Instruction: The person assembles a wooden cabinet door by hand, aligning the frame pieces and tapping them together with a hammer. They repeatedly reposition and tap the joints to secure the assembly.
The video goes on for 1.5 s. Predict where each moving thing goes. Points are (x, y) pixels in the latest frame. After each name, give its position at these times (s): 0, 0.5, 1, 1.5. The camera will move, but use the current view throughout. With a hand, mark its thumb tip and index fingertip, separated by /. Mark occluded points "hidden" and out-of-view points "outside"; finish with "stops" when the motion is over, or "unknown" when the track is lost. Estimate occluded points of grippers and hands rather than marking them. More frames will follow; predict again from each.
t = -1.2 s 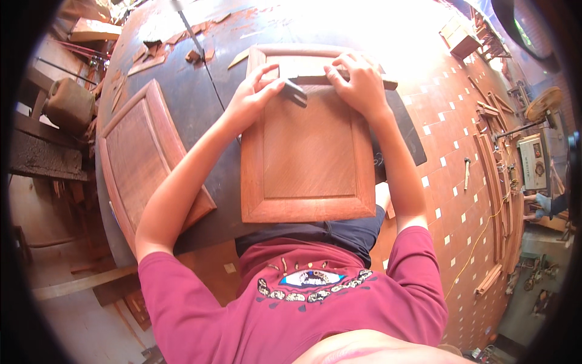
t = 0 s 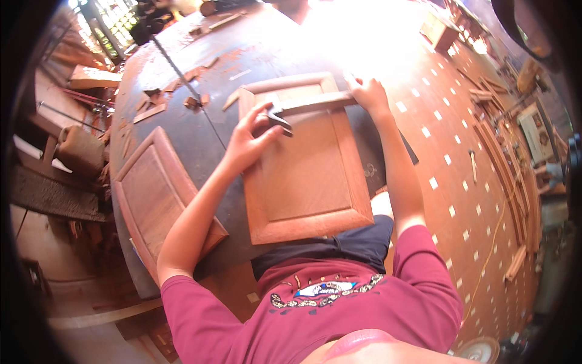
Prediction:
left hand: (279, 131)/(271, 105) (281, 129)/(273, 104) (292, 132)/(275, 103) (291, 148)/(274, 103)
right hand: (344, 80)/(354, 84) (345, 78)/(352, 87) (355, 75)/(359, 86) (361, 76)/(366, 82)

